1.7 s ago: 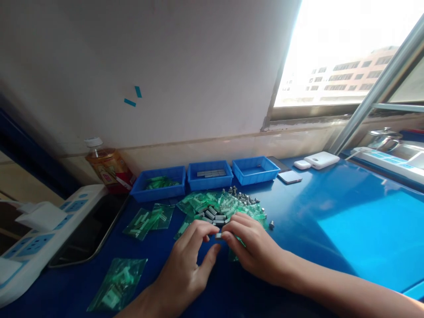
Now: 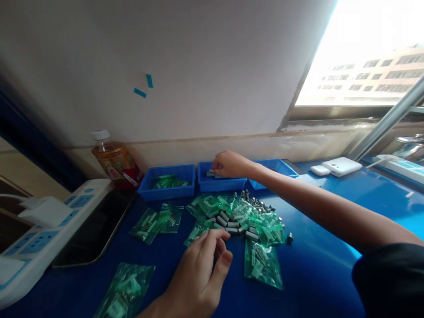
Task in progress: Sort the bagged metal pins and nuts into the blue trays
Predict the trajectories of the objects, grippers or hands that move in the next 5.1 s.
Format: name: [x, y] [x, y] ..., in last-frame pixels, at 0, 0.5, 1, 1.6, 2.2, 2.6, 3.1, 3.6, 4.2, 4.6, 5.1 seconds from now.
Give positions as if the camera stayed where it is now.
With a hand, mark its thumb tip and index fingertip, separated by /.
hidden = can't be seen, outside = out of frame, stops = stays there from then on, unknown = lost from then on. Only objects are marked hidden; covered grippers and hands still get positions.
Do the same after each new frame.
pile of long silver nuts: [227, 223] [227, 223] [227, 223] [227, 223] [227, 223] [223, 225] [223, 225] [221, 227] [229, 226] [245, 220] [249, 228]
green bag of metal pins: [197, 233] [197, 233] [197, 233] [197, 233] [197, 233] [192, 237] [184, 242] [174, 249] [179, 261] [184, 272] [184, 272]
green bag of metal pins: [214, 205] [214, 205] [214, 205] [214, 205] [214, 205] [214, 205] [214, 205] [214, 205] [219, 202] [233, 193] [233, 198]
green bag of metal pins: [241, 210] [241, 210] [241, 210] [241, 210] [241, 210] [241, 210] [241, 210] [241, 210] [251, 207] hidden hidden
left hand: [229, 250]/[230, 240] [230, 254]/[232, 247] [232, 255]/[234, 250] [235, 262]/[236, 258] [233, 265]/[236, 260] [216, 244]/[223, 229] [201, 237]/[214, 235] [218, 250]/[219, 250] [208, 218]/[211, 201] [246, 221]/[240, 204] [263, 246]/[262, 217]
right hand: [215, 173]/[215, 171] [207, 177]/[207, 174] [210, 177]/[206, 178] [210, 178]/[206, 178] [220, 170]/[215, 174] [234, 237]/[230, 234] [223, 267]/[220, 247] [230, 248]/[222, 243] [247, 218]/[246, 210] [266, 208]/[253, 200] [257, 233]/[245, 199]

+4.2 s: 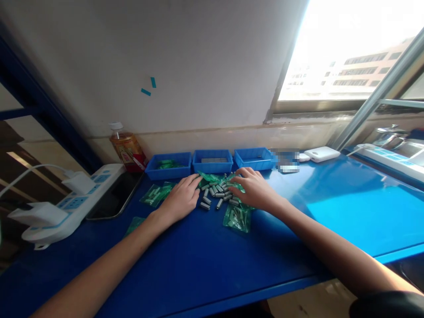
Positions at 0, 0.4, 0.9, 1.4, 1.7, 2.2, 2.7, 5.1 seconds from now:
pile of long silver nuts: [215, 195] [229, 192] [230, 196] [232, 201] [225, 201] [226, 199] [206, 204] [206, 204]
green bag of metal pins: [251, 200] [252, 200] [244, 194] [248, 192] [246, 196] [246, 201] hidden [253, 195]
green bag of metal pins: [210, 180] [221, 174] [219, 176] [215, 181] stops
left hand: [199, 189]/[202, 178] [228, 190]/[226, 180] [239, 206]/[242, 189] [225, 218]/[232, 199] [218, 222]/[222, 198] unknown
right hand: [229, 188]/[230, 184] [247, 183]/[237, 178] [236, 198]/[228, 174] [244, 208]/[236, 185] [241, 208]/[231, 196] [236, 194]/[230, 191] [241, 204]/[235, 201] [209, 199]/[209, 202]

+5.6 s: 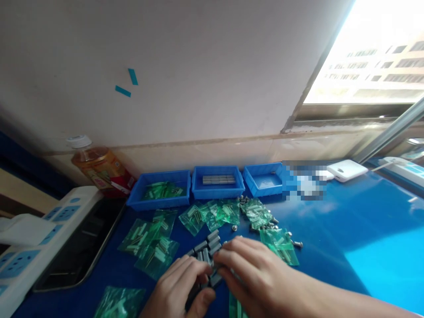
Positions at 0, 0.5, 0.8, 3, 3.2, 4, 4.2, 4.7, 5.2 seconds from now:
long silver coupling nut: [216, 268] [226, 184] [227, 184] [232, 184] stops
long silver coupling nut: hidden hidden hidden [192, 287] [190, 288] [212, 272] [213, 265] [214, 262] [217, 229]
right hand: [224, 267]/[214, 263] [227, 184]/[226, 184] [227, 185]/[226, 182] [230, 245]/[230, 250] [213, 316]/[213, 314] [214, 279]/[221, 274] [214, 274]/[214, 263] [217, 268]/[221, 261] [222, 230]/[214, 228]

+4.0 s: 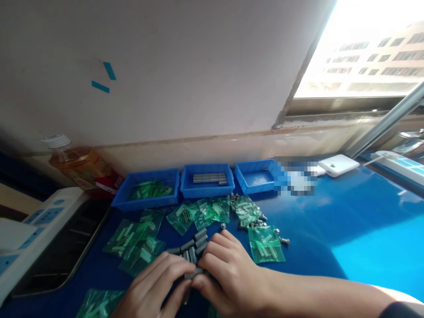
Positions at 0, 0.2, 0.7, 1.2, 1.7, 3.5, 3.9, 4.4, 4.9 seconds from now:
long silver coupling nut: [193, 274] [195, 267] [195, 264] [197, 230] [207, 179] [211, 184] stops
left hand: [185, 275]/[192, 269] [185, 264]/[190, 267] [188, 271]/[190, 261] [186, 277]/[191, 260] [181, 279]/[193, 262] [177, 279]/[179, 287] [181, 277]/[182, 279] [180, 275]/[183, 276] [180, 275]/[186, 268]
right hand: [194, 281]/[204, 275] [195, 276]/[197, 264] [198, 270]/[204, 261] [203, 231]/[196, 229] [214, 183]/[208, 183] [205, 236]/[194, 230] [194, 280]/[185, 278] [190, 286]/[192, 270] [198, 268]/[198, 274]

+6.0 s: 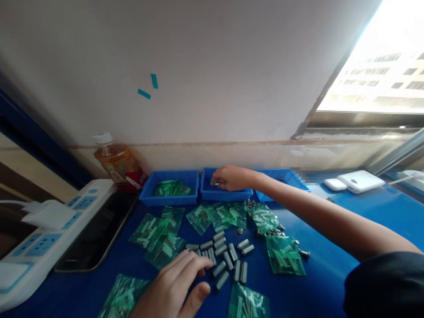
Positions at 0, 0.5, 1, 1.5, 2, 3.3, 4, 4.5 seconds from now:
long silver coupling nut: [216, 184] [216, 187] [220, 186] [224, 187] [224, 187] [224, 187] hidden hidden
long silver coupling nut: hidden hidden hidden [200, 254] [214, 271] [222, 282] [220, 174] [209, 185]
left hand: [210, 284]/[214, 270] [210, 287]/[214, 275] [201, 268]/[208, 266] [196, 268]/[201, 272] [202, 273]/[203, 280] [213, 286]/[218, 284] [205, 270]/[208, 259] [192, 253]/[197, 247]
right hand: [220, 187]/[213, 185] [217, 189]/[216, 190] [223, 187]/[217, 186] [242, 238]/[236, 239] [235, 291]/[225, 278] [228, 293]/[225, 280] [223, 178]/[218, 174] [212, 187]/[207, 189]

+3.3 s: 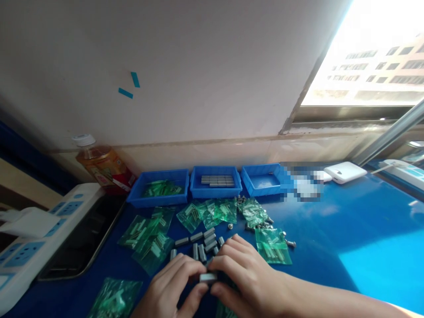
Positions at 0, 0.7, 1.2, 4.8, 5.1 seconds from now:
long silver coupling nut: [208, 277] [208, 172] [199, 184] [204, 185] [204, 185]
left hand: [199, 282]/[204, 280] [191, 267]/[195, 256] [180, 251]/[185, 245] unknown
right hand: [213, 287]/[211, 275] [211, 176]/[206, 172] [202, 185]/[197, 187] [224, 186]/[217, 189] [225, 187]/[220, 191]

